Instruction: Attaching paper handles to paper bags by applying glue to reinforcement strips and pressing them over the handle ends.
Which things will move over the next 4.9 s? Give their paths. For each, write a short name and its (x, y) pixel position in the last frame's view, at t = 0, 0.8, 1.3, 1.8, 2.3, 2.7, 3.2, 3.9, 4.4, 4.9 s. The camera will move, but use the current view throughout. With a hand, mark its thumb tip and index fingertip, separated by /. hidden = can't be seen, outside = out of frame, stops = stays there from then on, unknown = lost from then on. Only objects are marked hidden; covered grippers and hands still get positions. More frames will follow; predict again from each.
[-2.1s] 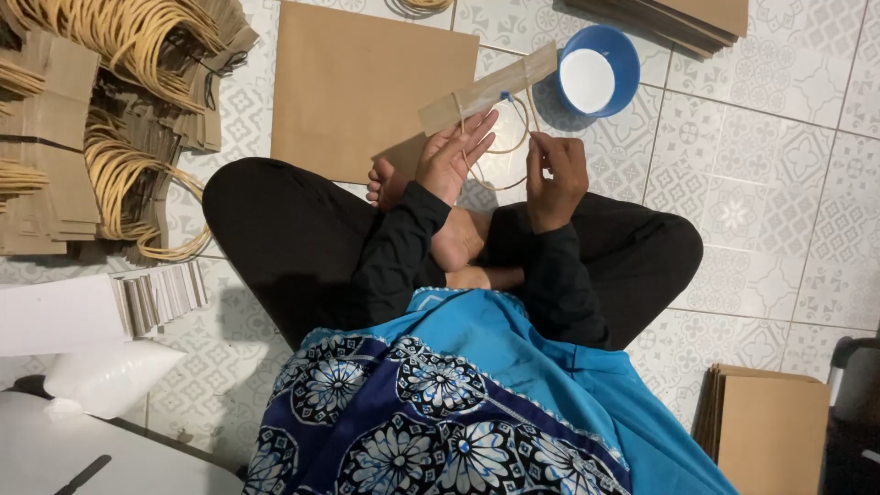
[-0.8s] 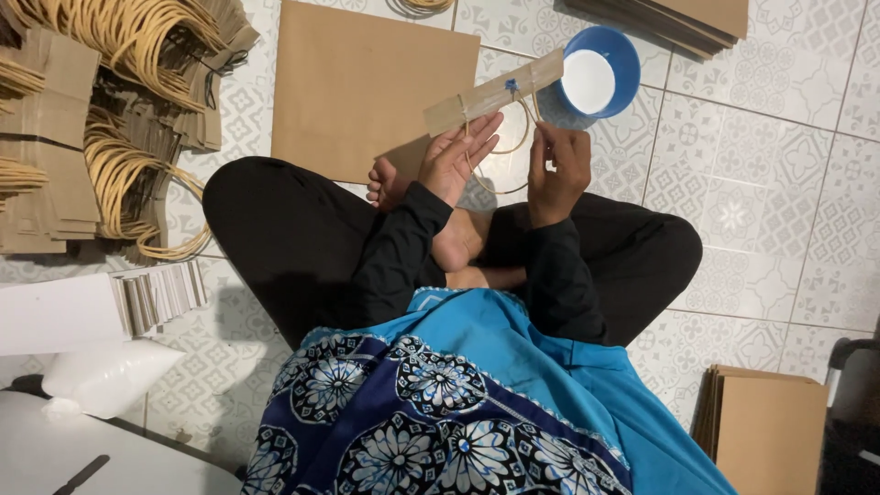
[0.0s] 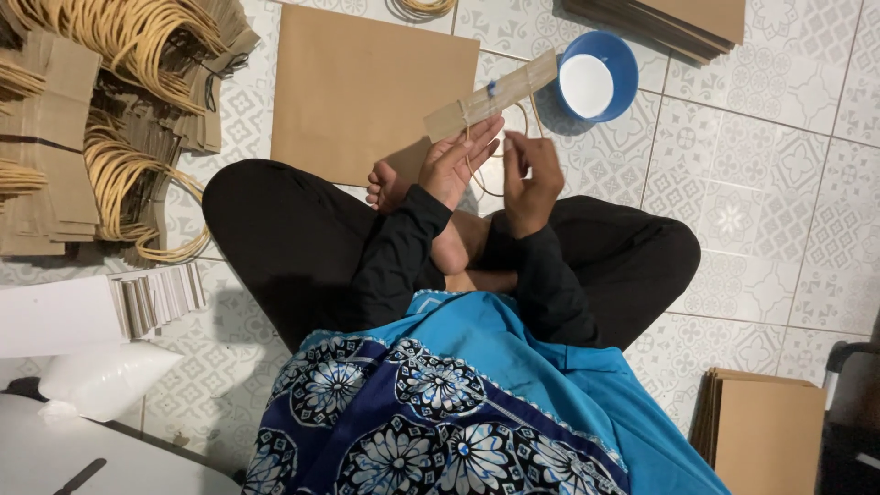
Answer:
thin glue brush with blue tip: (502, 118) (479, 136) (509, 123) (479, 130) (466, 136) (489, 126) (476, 125) (486, 123) (480, 128) (468, 137)
right hand: (508, 141)/(506, 132) (488, 159)/(487, 152) (519, 147)/(515, 138) (495, 153)/(491, 143) (494, 147)/(484, 140) (511, 142)/(501, 135) (500, 139)/(492, 135) (508, 138)/(500, 132) (500, 141)/(495, 136) (488, 147)/(483, 141)

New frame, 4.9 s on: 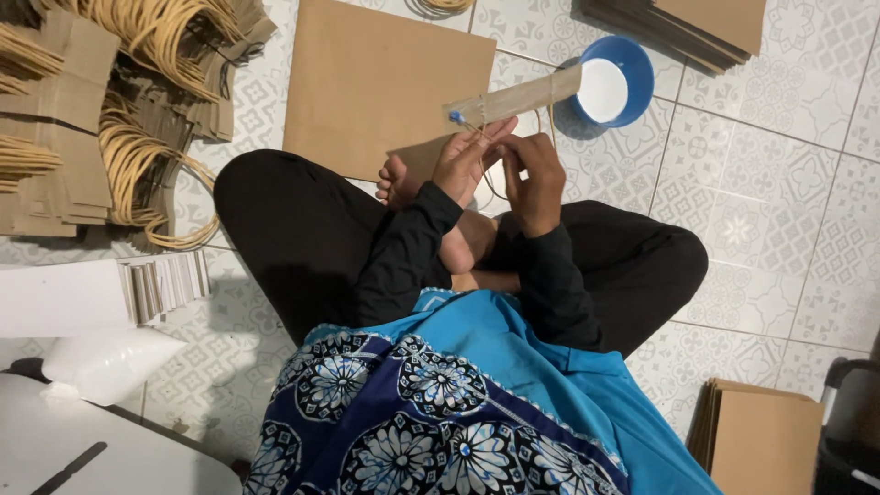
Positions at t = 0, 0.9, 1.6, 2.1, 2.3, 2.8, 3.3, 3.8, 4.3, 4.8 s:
thin glue brush with blue tip: (481, 133) (508, 126) (512, 128) (498, 129) (517, 127) (488, 132) (521, 122) (516, 125) (495, 113) (529, 117)
right hand: (501, 145)/(497, 139) (536, 135)/(525, 130) (540, 132)/(527, 132) (523, 130)/(516, 131) (544, 123)/(536, 128) (516, 132)/(509, 134) (549, 124)/(545, 127) (543, 128)/(538, 128) (520, 120)/(514, 120) (553, 127)/(547, 128)

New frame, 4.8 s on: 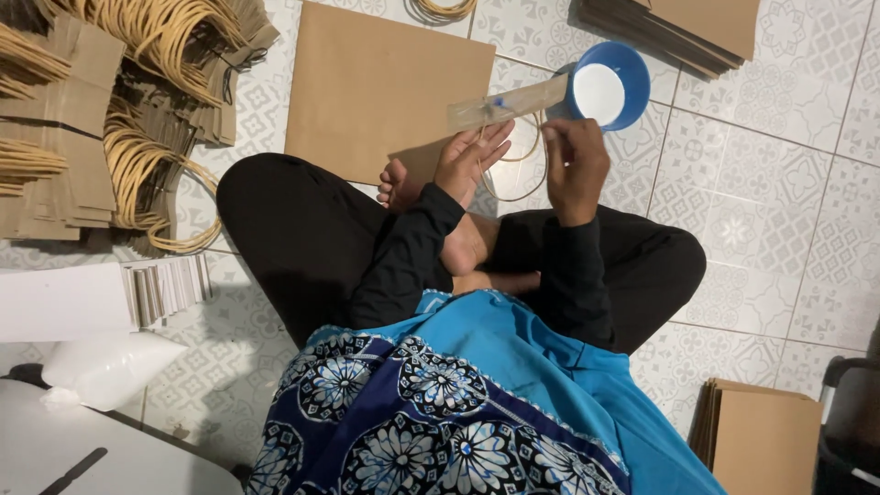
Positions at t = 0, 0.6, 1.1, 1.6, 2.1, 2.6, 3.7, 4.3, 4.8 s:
twisted paper handle with reinforcement strip: (509, 106) (512, 103) (510, 109) (514, 108) (516, 106) (510, 107) (499, 101) (515, 118) (523, 121)
thin glue brush with blue tip: (525, 120) (571, 116) (571, 125) (600, 122) (568, 125) (595, 122) (626, 125) (618, 128) (618, 128)
left hand: (487, 140)/(497, 118) (484, 140)/(496, 124) (486, 142)/(497, 129) (487, 141)/(497, 129) (486, 139)/(500, 124) (484, 139)/(499, 123) (472, 140)/(488, 125) (472, 153)/(477, 151) (473, 157)/(489, 147)
right hand: (549, 129)/(543, 130) (590, 128)/(583, 128) (592, 133)/(585, 132) (616, 132)/(610, 131) (587, 134)/(583, 131) (612, 134)/(606, 131) (631, 134)/(634, 131) (562, 135)/(557, 125) (574, 128)/(591, 112)

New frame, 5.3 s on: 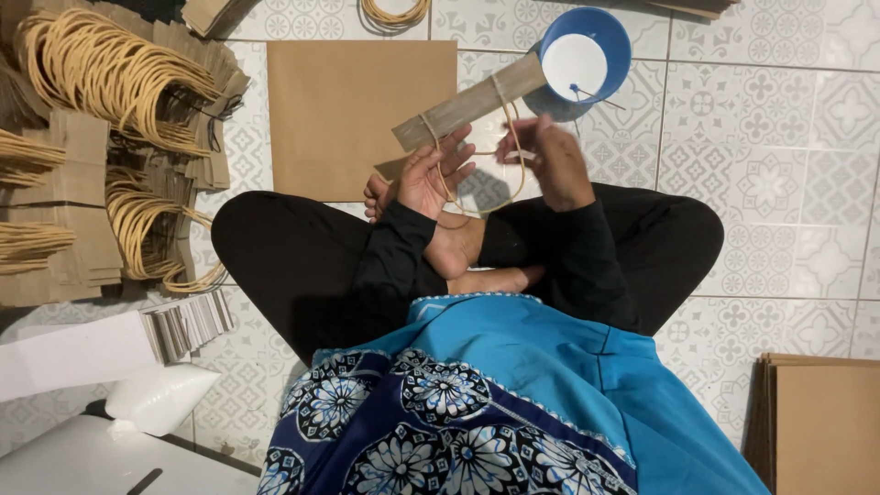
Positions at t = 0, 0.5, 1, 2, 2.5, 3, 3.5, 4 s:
twisted paper handle with reinforcement strip: (470, 106) (586, 54) (598, 54) (415, 139) (414, 127) (422, 140) stops
flat brown paper bag: (363, 120) (363, 120) (334, 123) (310, 123) stops
left hand: (436, 155)/(445, 138) (440, 162)/(436, 146) (436, 140)/(433, 134) (372, 149)/(374, 138) (376, 153)/(377, 136) (378, 156)/(379, 142) (397, 163)/(389, 149) (400, 161)/(392, 146)
right hand: (546, 118)/(510, 129) (569, 109)/(558, 107) (588, 100)/(586, 104) (463, 145)/(454, 146) (458, 125)/(449, 126) (451, 140)/(439, 143) (454, 153)/(441, 151) (433, 163)/(425, 156)

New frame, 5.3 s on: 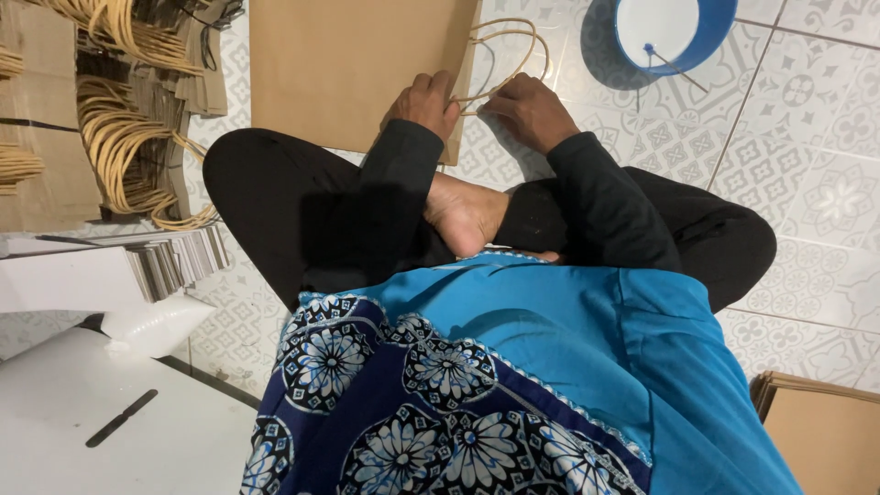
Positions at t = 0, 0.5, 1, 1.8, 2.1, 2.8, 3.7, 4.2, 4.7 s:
twisted paper handle with reinforcement strip: (492, 85) (493, 84) (495, 78) (492, 68) (492, 66) (494, 68) (496, 75) stops
right hand: (499, 115)/(488, 107) (497, 113)/(489, 107) (544, 70)/(524, 56) (484, 45)/(484, 32) (488, 39)/(479, 19) (486, 41)/(477, 19) (502, 87)/(503, 84) (490, 111)/(482, 101) (491, 111)/(484, 101)

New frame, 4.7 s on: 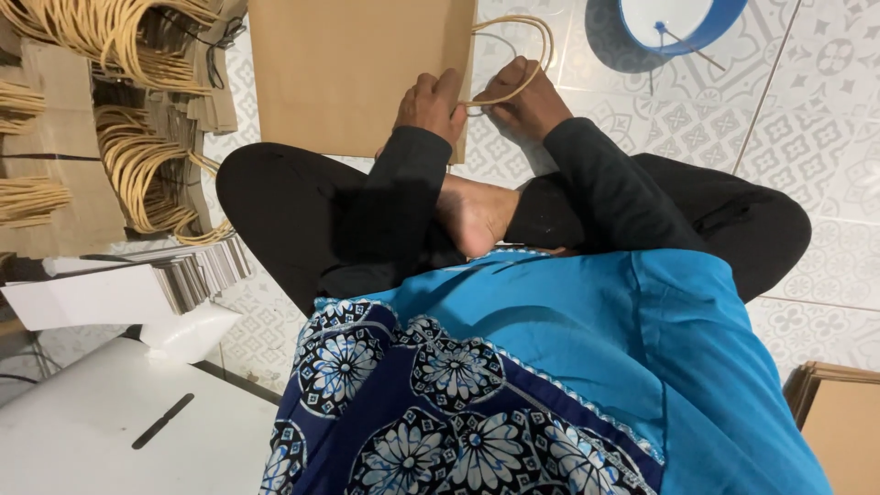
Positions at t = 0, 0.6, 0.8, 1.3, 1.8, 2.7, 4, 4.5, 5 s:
left hand: (456, 109)/(452, 81) (464, 115)/(450, 74) (462, 114)/(451, 76) (464, 107)/(450, 79) (457, 67)/(459, 55) (458, 61)/(462, 15) (479, 36)/outside (487, 35)/outside (488, 31)/outside
right hand: (490, 109)/(482, 99) (540, 57)/(534, 51) (541, 61)/(543, 57) (549, 35)/(549, 26) (547, 41)/(551, 28) (514, 131)/(509, 122) (482, 112)/(470, 93) stops

